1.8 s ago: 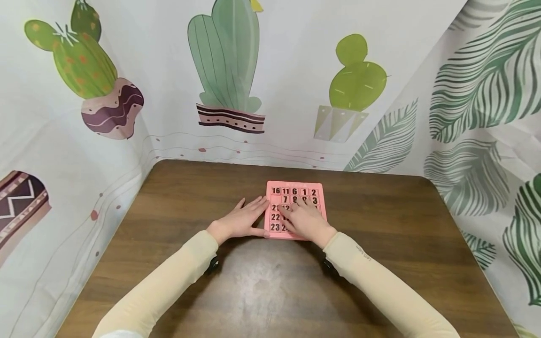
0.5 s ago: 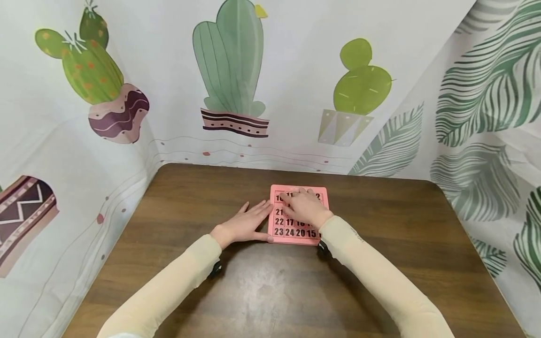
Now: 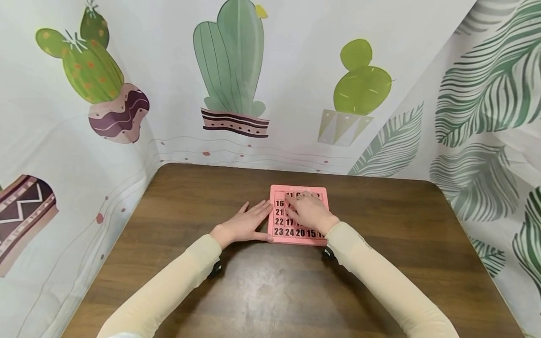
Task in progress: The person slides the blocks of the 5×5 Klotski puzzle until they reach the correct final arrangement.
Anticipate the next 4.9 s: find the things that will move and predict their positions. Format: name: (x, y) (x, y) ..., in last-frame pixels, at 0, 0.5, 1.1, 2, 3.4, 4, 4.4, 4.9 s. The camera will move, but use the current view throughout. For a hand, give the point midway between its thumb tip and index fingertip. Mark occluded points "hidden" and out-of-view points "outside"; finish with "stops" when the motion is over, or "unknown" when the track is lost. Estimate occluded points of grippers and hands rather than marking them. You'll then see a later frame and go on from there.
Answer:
right hand: (286, 204) (283, 203) (293, 202) (300, 203) (319, 214) (320, 216) (320, 215) (324, 230)

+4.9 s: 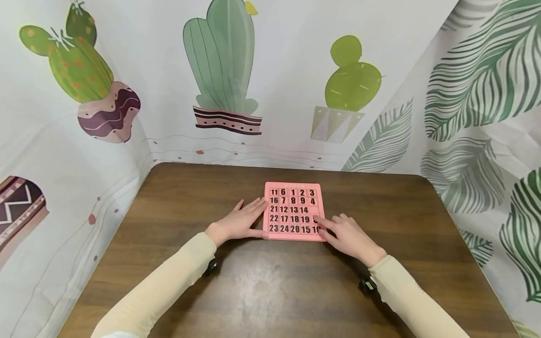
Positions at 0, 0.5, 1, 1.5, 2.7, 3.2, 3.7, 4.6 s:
pink tile number 20: (295, 229) (295, 229) (295, 229) (295, 229) (295, 229) (298, 229) (306, 229) (306, 228)
pink tile number 24: (284, 228) (284, 228) (284, 228) (284, 228) (284, 228) (284, 228) (284, 228) (295, 229)
right hand: (318, 226) (318, 222) (322, 236) (315, 229) (319, 237) (301, 239) (305, 237) (300, 237)

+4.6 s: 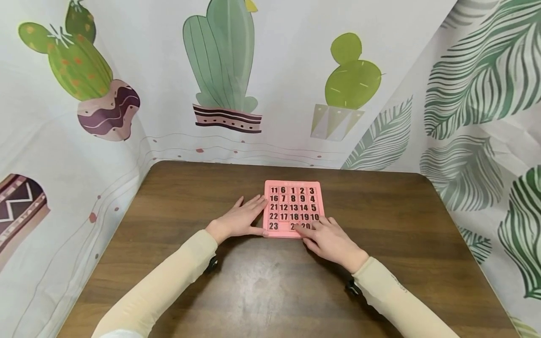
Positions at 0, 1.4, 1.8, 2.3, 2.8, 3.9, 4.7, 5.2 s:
right hand: (300, 235) (287, 232) (274, 224) (275, 235) (276, 217) (275, 205) (276, 214) (277, 199)

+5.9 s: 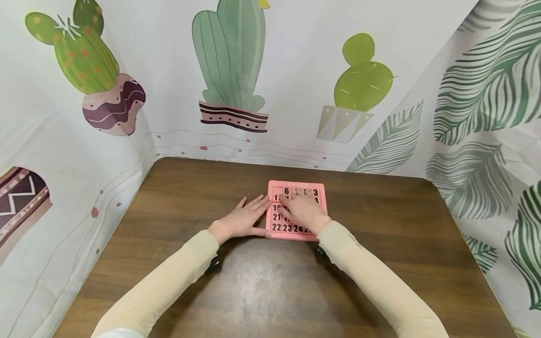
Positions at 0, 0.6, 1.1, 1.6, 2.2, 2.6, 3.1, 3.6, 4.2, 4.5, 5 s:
right hand: (280, 203) (287, 199) (279, 199) (299, 197) (290, 198) (306, 198) (301, 199) (308, 196) (311, 199) (309, 199) (315, 209)

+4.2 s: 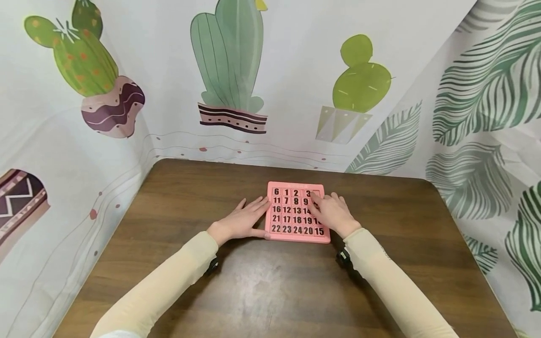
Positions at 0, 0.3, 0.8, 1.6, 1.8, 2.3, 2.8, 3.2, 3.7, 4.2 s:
right hand: (311, 200) (308, 201) (315, 210) (315, 205) (318, 214) (321, 223) (320, 218) (320, 214) (324, 226) (323, 232)

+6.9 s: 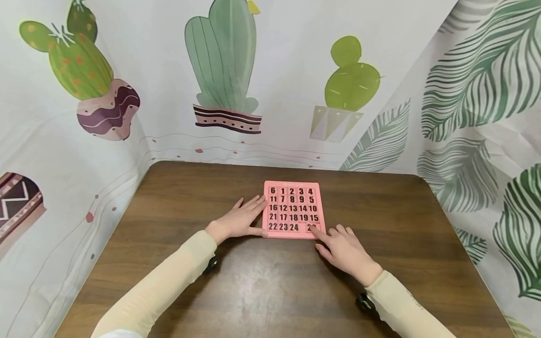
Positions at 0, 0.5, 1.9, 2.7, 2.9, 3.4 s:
pink tile number 23: (283, 227) (283, 227) (288, 227) (294, 227) (294, 227) hidden
right hand: (314, 238) (307, 238) (290, 238) (277, 238) (282, 238) (280, 228)

